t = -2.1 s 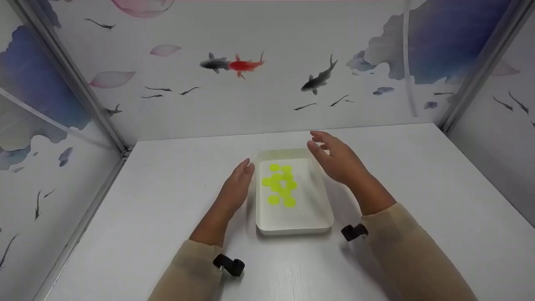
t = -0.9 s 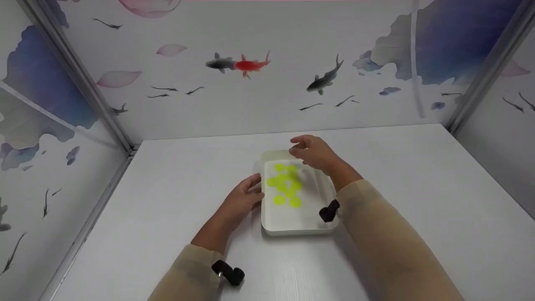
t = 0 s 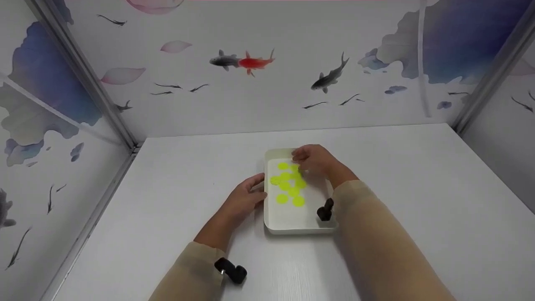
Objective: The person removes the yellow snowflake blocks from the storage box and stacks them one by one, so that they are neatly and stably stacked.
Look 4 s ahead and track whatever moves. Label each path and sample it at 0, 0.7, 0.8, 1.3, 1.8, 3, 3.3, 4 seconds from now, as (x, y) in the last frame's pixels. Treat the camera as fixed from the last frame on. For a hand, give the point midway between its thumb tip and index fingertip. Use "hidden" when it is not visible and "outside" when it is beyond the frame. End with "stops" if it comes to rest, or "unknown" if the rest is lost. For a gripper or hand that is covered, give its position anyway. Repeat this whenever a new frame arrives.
yellow snowflake block: (296, 168) (295, 168) (296, 168) (298, 166) (297, 164) (293, 153) (296, 155) (314, 151)
right hand: (299, 163) (300, 167) (300, 166) (301, 164) (303, 163) (298, 150) (301, 152) (319, 146)

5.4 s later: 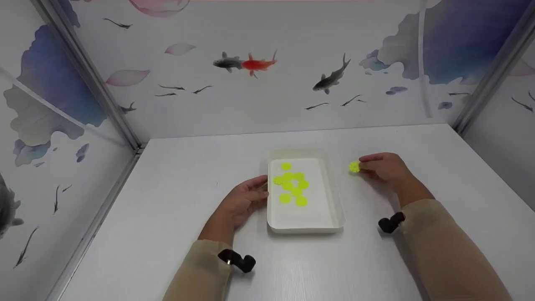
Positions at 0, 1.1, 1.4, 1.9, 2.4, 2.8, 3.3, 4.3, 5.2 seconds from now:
right hand: (361, 164) (363, 166) (359, 163) (335, 153) (313, 151) (299, 155) (297, 163) (302, 174) (301, 174)

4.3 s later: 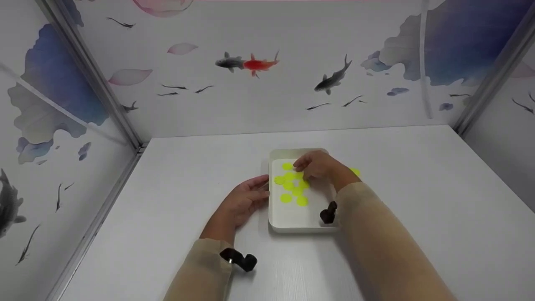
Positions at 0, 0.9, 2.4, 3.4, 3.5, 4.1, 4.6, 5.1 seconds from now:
yellow snowflake block: (299, 176) (299, 174) (326, 150) (361, 157) (360, 159) (356, 168) stops
right hand: (303, 174) (302, 174) (330, 146) (365, 155) (366, 157) (363, 166) stops

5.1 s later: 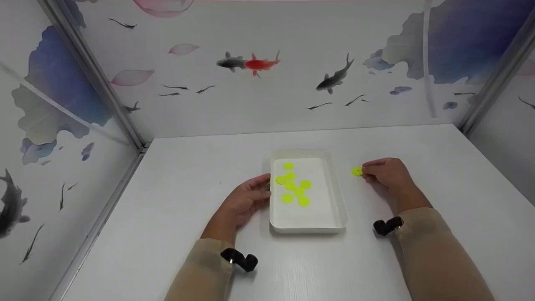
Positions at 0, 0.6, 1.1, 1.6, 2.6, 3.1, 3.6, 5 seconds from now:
yellow snowflake block: (306, 184) (306, 184) (306, 184) (306, 184) (306, 184) (306, 184) (305, 183) (301, 174)
right hand: (366, 168) (366, 166) (351, 156) (330, 159) (306, 168) (305, 177) (307, 181) (303, 169)

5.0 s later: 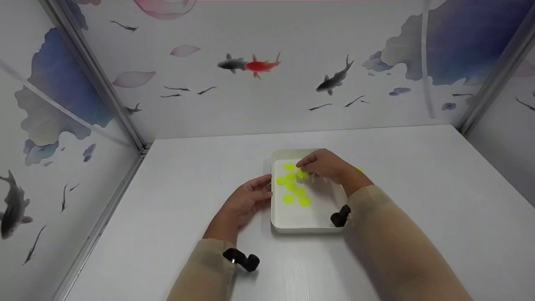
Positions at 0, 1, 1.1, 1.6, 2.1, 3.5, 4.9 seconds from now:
yellow snowflake block: (302, 175) (332, 162) (337, 162) (353, 160) (359, 165) (358, 171) (359, 171)
right hand: (304, 169) (335, 158) (340, 158) (356, 157) (365, 161) (367, 169) (348, 160)

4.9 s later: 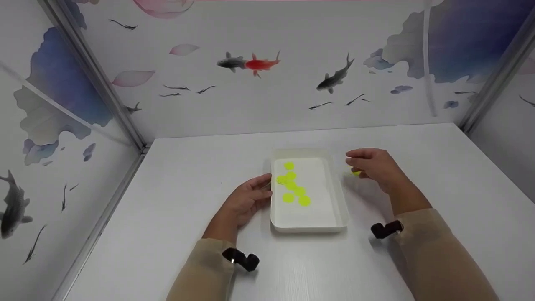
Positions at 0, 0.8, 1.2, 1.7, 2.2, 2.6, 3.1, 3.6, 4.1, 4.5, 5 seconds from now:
yellow snowflake block: (300, 192) (300, 192) (300, 192) (300, 192) (300, 192) (300, 190) (300, 187) (299, 186) (305, 165) (329, 160) (354, 157)
right hand: (348, 159) (304, 167) (301, 175) (301, 182) (303, 186) (303, 186) (304, 187) (303, 182) (308, 162) (332, 157) (357, 155)

